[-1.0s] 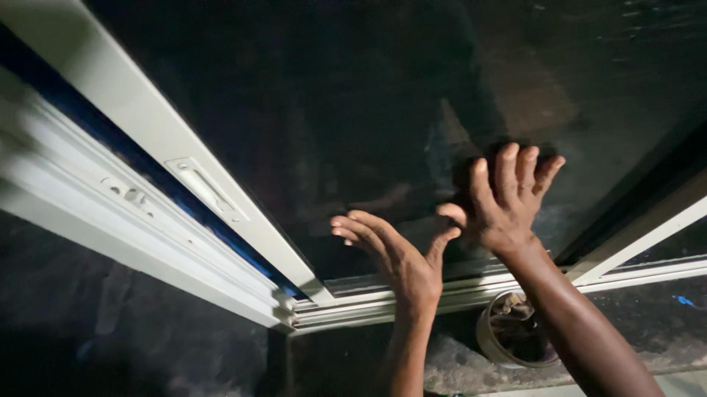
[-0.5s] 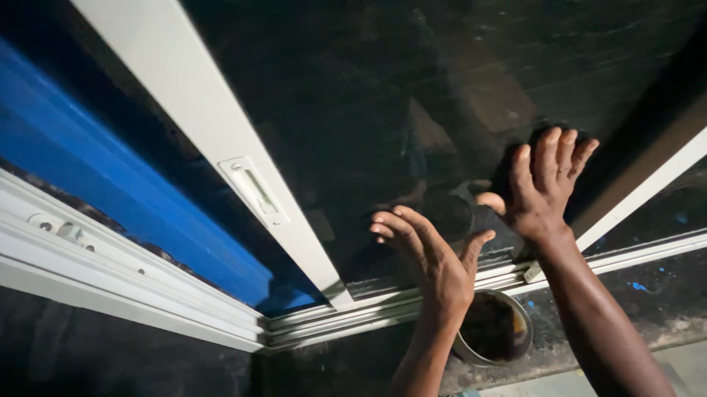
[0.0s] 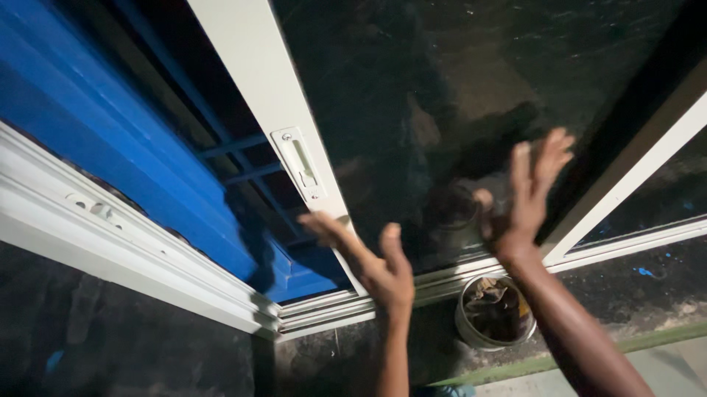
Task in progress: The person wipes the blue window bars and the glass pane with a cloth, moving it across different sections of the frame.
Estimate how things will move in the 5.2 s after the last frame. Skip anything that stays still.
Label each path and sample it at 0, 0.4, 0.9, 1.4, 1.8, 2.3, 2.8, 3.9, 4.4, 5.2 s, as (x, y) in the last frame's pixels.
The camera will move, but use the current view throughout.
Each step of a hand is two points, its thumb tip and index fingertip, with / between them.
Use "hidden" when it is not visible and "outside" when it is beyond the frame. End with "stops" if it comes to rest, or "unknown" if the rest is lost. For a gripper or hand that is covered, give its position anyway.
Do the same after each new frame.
white-framed sliding glass pane: (431, 127) (452, 131) (568, 109) (610, 83) (591, 80) (581, 68) (607, 61) (628, 59) (614, 141) (614, 141)
brown wiping cloth: (494, 308) (494, 308) (494, 308) (494, 308) (494, 308) (494, 308) (494, 308) (494, 308) (494, 308) (533, 270)
left hand: (395, 226)/(322, 215) (369, 232)/(319, 216) (485, 224)/(410, 193) (587, 207)/(484, 158) (600, 196)/(501, 151) (581, 187)/(514, 148) (611, 179)/(564, 148) (600, 180)/(570, 152) (596, 184)/(561, 149) (529, 241)/(533, 227)
right hand: (475, 187)/(520, 144) (395, 216)/(404, 186) (482, 201)/(507, 163) (517, 201)/(529, 163) (516, 204)/(514, 176) (518, 198)/(513, 174) (534, 206)/(531, 172) (540, 206)/(536, 175) (539, 201)/(535, 172) (518, 291)/(514, 278)

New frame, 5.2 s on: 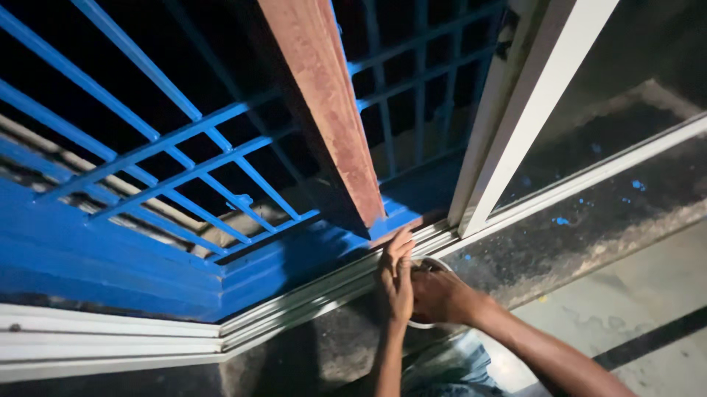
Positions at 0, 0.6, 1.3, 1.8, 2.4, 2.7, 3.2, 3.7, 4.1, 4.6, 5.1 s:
brown wiping cloth: (422, 276) (405, 291) (384, 310) (382, 312) (380, 316) (380, 315) (381, 315) (379, 313) (378, 312) (379, 315) (380, 318)
left hand: (404, 253)/(407, 238) (365, 268)/(379, 254) (354, 277)/(373, 259) (359, 277)/(374, 255) (359, 273)/(375, 254) (355, 277)/(374, 255) (355, 278)/(373, 258) (351, 277)/(371, 256) (350, 279)/(370, 257) (350, 285)/(372, 261) (355, 284)/(376, 264)
right hand: (411, 300)/(407, 287) (383, 311)/(383, 303) (410, 311)/(403, 304) (378, 303)/(383, 299) (389, 321)/(385, 307) (379, 306)/(378, 300) (389, 318)/(387, 305) (366, 312)/(368, 305) (385, 328)/(372, 316) (373, 312)/(375, 306) (396, 316)/(382, 311)

